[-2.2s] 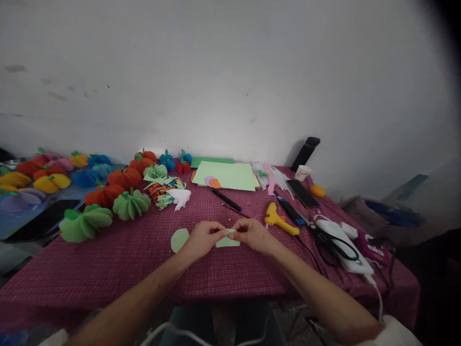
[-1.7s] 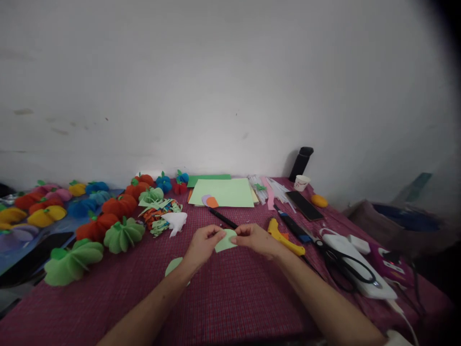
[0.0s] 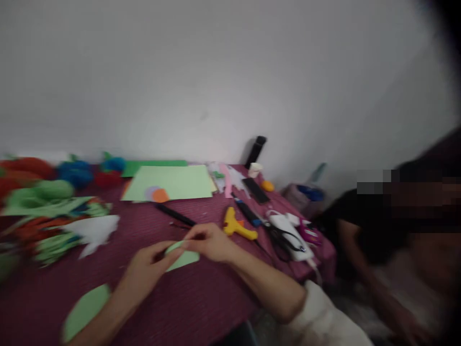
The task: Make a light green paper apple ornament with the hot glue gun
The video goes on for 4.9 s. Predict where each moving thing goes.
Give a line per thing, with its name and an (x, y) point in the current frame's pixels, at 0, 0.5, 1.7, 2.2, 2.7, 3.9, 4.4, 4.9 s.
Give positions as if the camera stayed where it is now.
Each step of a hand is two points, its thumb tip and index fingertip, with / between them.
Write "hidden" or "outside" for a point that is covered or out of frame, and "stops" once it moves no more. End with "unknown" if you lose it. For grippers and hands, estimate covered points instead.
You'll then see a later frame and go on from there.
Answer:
glued stack of light green paper cutouts: (181, 256) (181, 259) (176, 250) (175, 242) (179, 221) (194, 216) (189, 219) (188, 210)
right hand: (180, 246)/(184, 248) (180, 248)/(181, 249) (179, 244)/(187, 250) (181, 241)/(189, 244) (184, 223)/(187, 225) (198, 209)/(195, 212) (194, 212)/(195, 215) (196, 212)/(202, 215)

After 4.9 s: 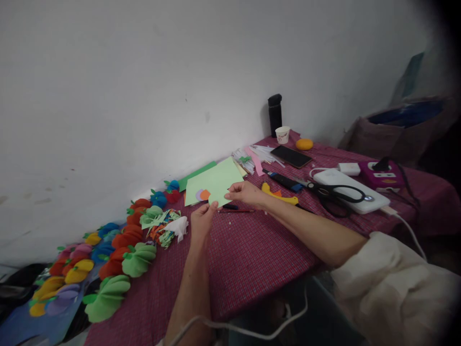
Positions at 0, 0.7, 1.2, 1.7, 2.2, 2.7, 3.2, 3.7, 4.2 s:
glued stack of light green paper cutouts: (219, 198) (222, 200) (221, 201) (223, 207) (232, 225) (238, 245) (235, 246) (236, 246) (239, 247)
left hand: (217, 202)/(219, 204) (223, 206)/(222, 202) (218, 206)/(218, 206) (219, 204)/(221, 205) (165, 227)/(169, 217) (232, 269)/(230, 248) (252, 290)/(237, 252) (250, 290)/(237, 252) (251, 273)/(236, 239)
right hand: (224, 198)/(231, 198) (225, 208)/(225, 204) (224, 203)/(226, 201) (221, 203)/(224, 205) (225, 222)/(229, 224) (237, 236)/(232, 234) (251, 280)/(234, 249) (258, 290)/(236, 253) (255, 288)/(232, 244)

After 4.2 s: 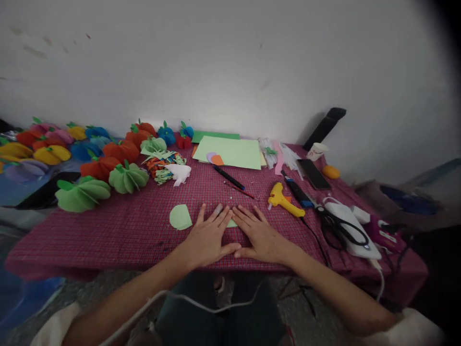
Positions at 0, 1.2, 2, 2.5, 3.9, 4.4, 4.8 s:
yellow hot glue gun: (283, 200) (281, 197) (294, 196) (263, 203) (259, 214) (255, 215) (255, 216)
left hand: (240, 247)/(236, 213) (259, 253)/(245, 226) (244, 262)/(238, 233) (248, 271)/(239, 232) (242, 266)/(244, 236) (239, 262)/(243, 236) (240, 261)/(243, 235)
right hand: (236, 260)/(230, 215) (287, 208)/(285, 194) (287, 212)/(282, 203) (257, 218)/(255, 219) (254, 229)/(260, 231) (254, 232)/(257, 230) (255, 234)/(260, 232)

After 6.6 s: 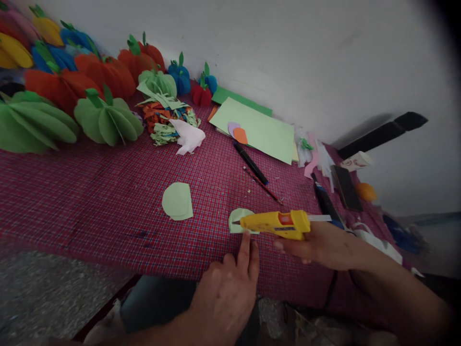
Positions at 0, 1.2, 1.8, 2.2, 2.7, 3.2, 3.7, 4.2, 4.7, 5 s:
yellow hot glue gun: (280, 224) (286, 215) (288, 216) (294, 218) (301, 223) (306, 233) (308, 239) (306, 231) (300, 222) (297, 219)
left hand: (242, 275)/(253, 246) (246, 287)/(254, 247) stops
right hand: (275, 248)/(278, 247) (280, 235)/(275, 232) (284, 232)/(290, 239) (291, 234)/(293, 239) (298, 239)/(302, 247) (305, 250)/(302, 251) (306, 257)/(303, 257) (303, 248)/(301, 251) (299, 241)/(300, 248) (295, 237)/(296, 243)

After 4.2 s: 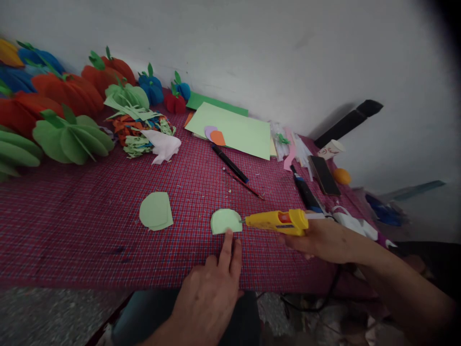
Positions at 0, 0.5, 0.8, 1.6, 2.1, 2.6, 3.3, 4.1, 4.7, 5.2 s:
yellow hot glue gun: (282, 222) (276, 214) (273, 212) (258, 211) (256, 221) (258, 226) (255, 210) (269, 210) (277, 214) (282, 221)
right hand: (280, 239)/(280, 242) (276, 232)/(278, 239) (272, 229)/(275, 234) (255, 227)/(251, 227) (254, 238)/(255, 240) (260, 245)/(264, 249) (255, 228)/(257, 229) (267, 226)/(266, 227) (277, 231)/(275, 233) (282, 242)/(279, 241)

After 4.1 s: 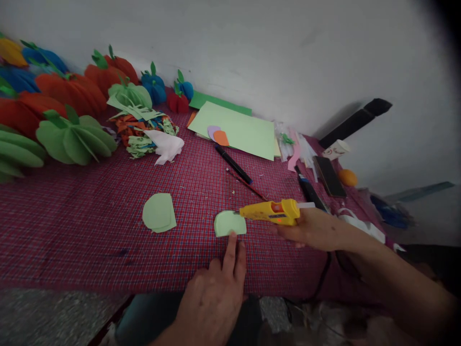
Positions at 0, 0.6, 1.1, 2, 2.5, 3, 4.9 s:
yellow hot glue gun: (274, 212) (283, 217) (288, 225) (286, 221) (279, 216) (283, 219) (292, 199)
left hand: (238, 292)/(242, 248) (236, 291)/(242, 247) (235, 290)/(241, 248) (235, 292)/(241, 248) (235, 291)/(242, 247) (235, 292)/(241, 247) (166, 224)/(166, 198)
right hand: (272, 230)/(271, 230) (282, 234)/(281, 236) (288, 246)/(285, 244) (287, 240)/(282, 239) (280, 234)/(275, 233) (284, 236)/(280, 236) (289, 211)/(292, 193)

